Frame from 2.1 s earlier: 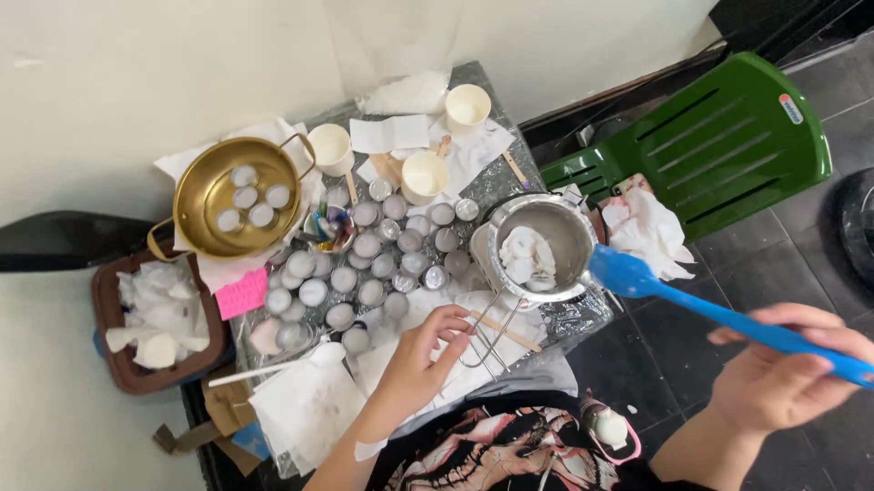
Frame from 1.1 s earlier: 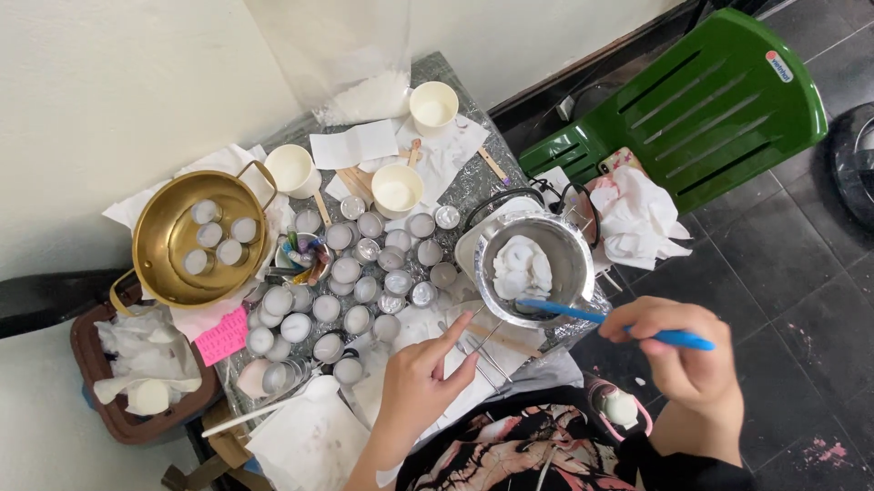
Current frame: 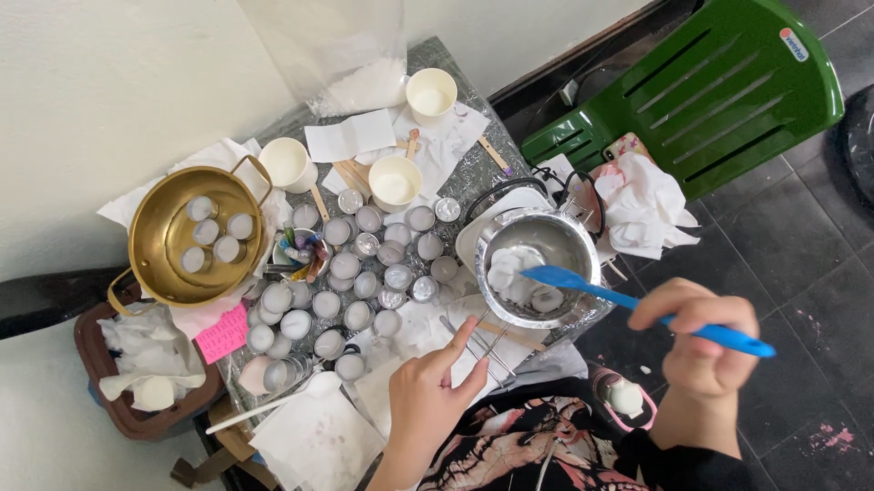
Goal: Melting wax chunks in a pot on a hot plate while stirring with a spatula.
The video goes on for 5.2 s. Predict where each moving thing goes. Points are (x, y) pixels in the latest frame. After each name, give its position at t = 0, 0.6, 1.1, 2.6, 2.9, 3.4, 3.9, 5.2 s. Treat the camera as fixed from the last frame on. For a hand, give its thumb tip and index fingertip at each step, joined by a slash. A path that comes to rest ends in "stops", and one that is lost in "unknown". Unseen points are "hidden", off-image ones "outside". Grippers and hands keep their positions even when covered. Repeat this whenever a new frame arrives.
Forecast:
blue silicone spatula: (642, 307) (631, 309) (590, 290) (626, 305) (590, 299) (601, 303) (587, 297) (604, 284)
steel melting pot with wire handle: (538, 269) (540, 269) (539, 268) (542, 270) (540, 268) (546, 272) (540, 268) (543, 249)
left hand: (484, 363)/(474, 317) (485, 363)/(475, 317) (485, 361)/(475, 315) (488, 363)/(478, 317) (489, 363)/(479, 317) (494, 366)/(484, 320) (487, 361)/(476, 317) (492, 340)/(482, 297)
right hand: (706, 347)/(684, 317) (675, 326)/(662, 307) (631, 320)/(617, 304) (667, 333)/(656, 306) (637, 337)/(622, 313) (635, 337)/(624, 311) (621, 331)/(607, 310) (635, 311)/(619, 293)

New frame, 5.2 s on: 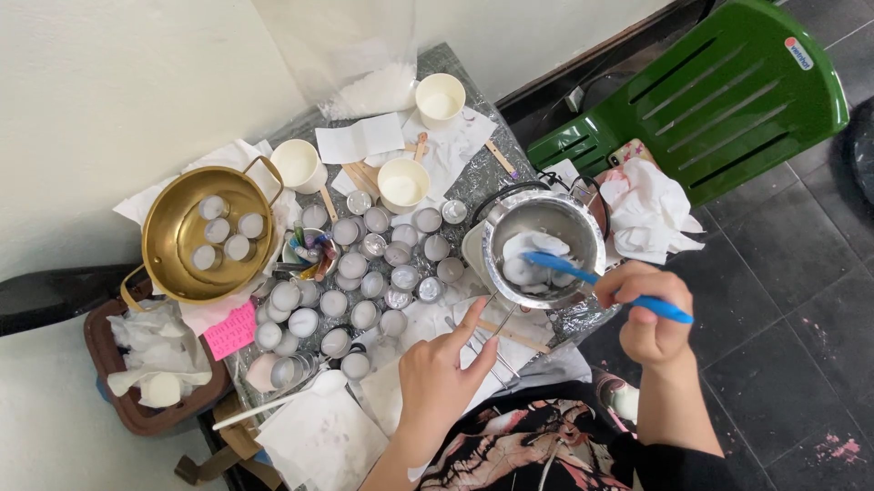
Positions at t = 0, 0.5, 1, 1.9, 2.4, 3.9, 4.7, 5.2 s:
blue silicone spatula: (604, 284) (591, 268) (582, 272) (619, 271) (587, 276) (582, 268) (616, 278) (625, 263)
right hand: (634, 311)/(619, 293) (617, 291)/(605, 274) (624, 300)/(608, 281) (674, 305)/(644, 277) (645, 314)/(624, 287) (628, 309)/(608, 281) (677, 321)/(638, 288) (687, 296)/(643, 269)

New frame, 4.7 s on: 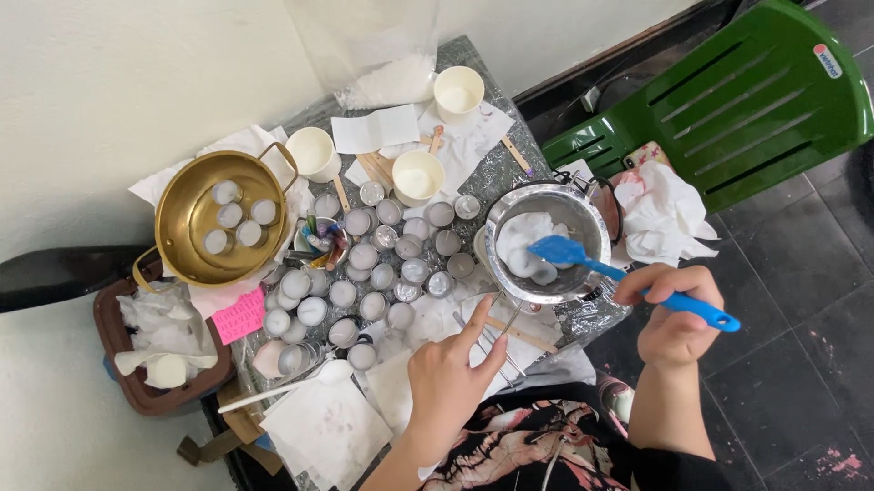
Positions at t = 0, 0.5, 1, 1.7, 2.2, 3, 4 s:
blue silicone spatula: (631, 280) (641, 265) (638, 265) (696, 280) (603, 274) (589, 275) (587, 269)
right hand: (693, 325)/(653, 291) (705, 301)/(659, 272) (696, 307)/(657, 270) (782, 332)/(731, 284) (620, 282)/(612, 273) (643, 258)/(627, 264) (615, 289)/(609, 273)

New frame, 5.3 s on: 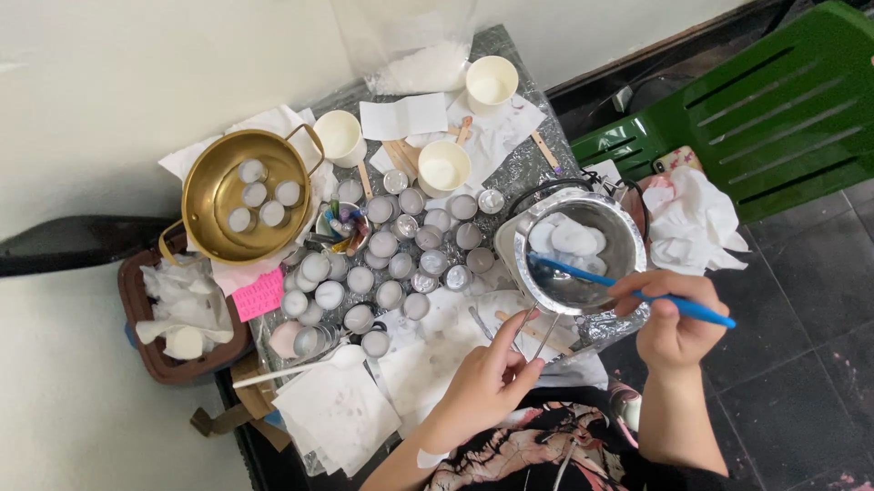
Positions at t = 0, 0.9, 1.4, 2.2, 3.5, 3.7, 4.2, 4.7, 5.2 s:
blue silicone spatula: (628, 288) (646, 304) (649, 290) (661, 321) (658, 271) (634, 267) (643, 290) (644, 266) (628, 293)
right hand: (662, 303)/(654, 287) (677, 330)/(661, 308) (683, 302)/(665, 286) (709, 371)/(683, 326) (686, 248)/(675, 254) (650, 243)/(648, 247) (662, 283)/(661, 276) (659, 244)/(660, 245) (630, 278)/(632, 276)

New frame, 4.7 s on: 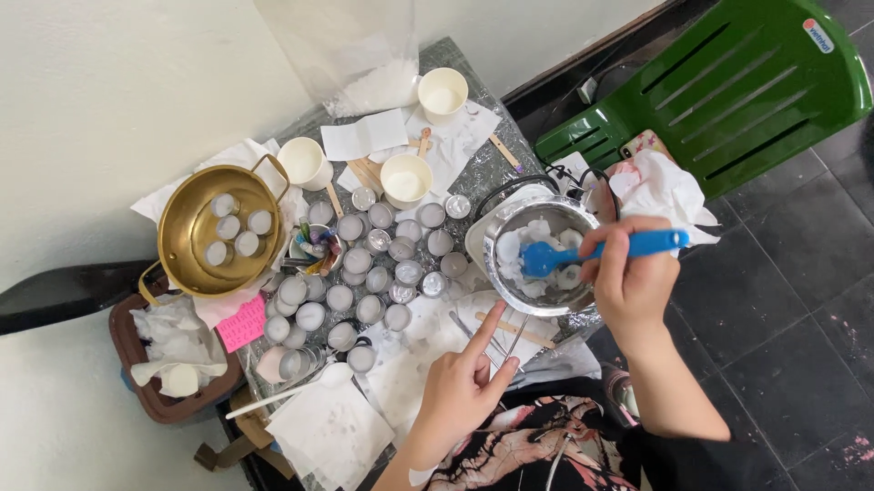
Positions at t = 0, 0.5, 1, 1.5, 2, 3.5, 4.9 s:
blue silicone spatula: (602, 250) (588, 279) (644, 294) (615, 265) (608, 267) (560, 264) (617, 263)
right hand: (613, 227)/(615, 227) (587, 263)/(590, 261) (667, 308)/(666, 282) (625, 250)/(619, 247) (612, 268)/(614, 262) (552, 263)/(560, 259) (636, 270)/(630, 253)

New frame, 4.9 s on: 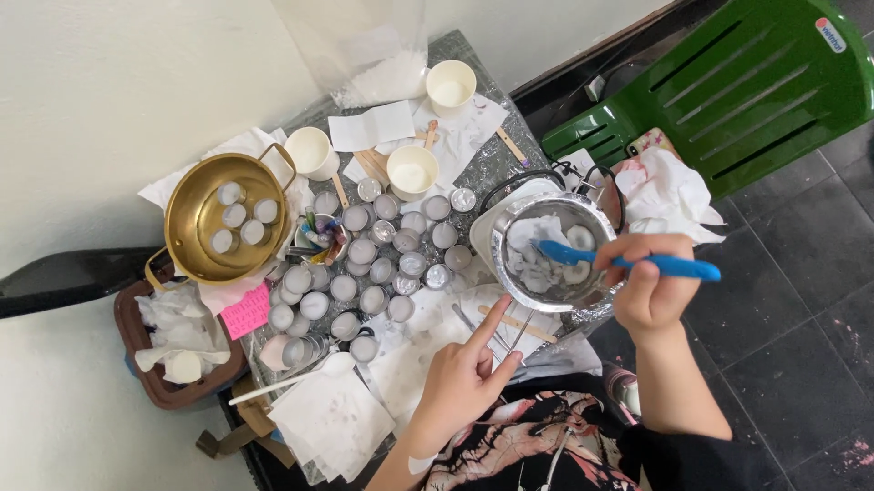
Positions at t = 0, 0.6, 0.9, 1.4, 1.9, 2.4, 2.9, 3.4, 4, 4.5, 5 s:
blue silicone spatula: (625, 261) (611, 278) (662, 263) (605, 299) (595, 262) (615, 252) (596, 264) (568, 295) (639, 309) (654, 276) (629, 283)
steel melting pot with wire handle: (554, 254) (568, 264) (571, 267) (563, 257) stops
right hand: (644, 268)/(638, 251) (629, 302)/(613, 284) (679, 279)/(668, 259) (624, 332)/(606, 312) (602, 271)/(594, 262) (626, 253)/(613, 247) (597, 267)/(595, 264) (558, 324)/(564, 306) (700, 324)/(669, 302) (688, 292)/(676, 272) (644, 293)/(625, 285)

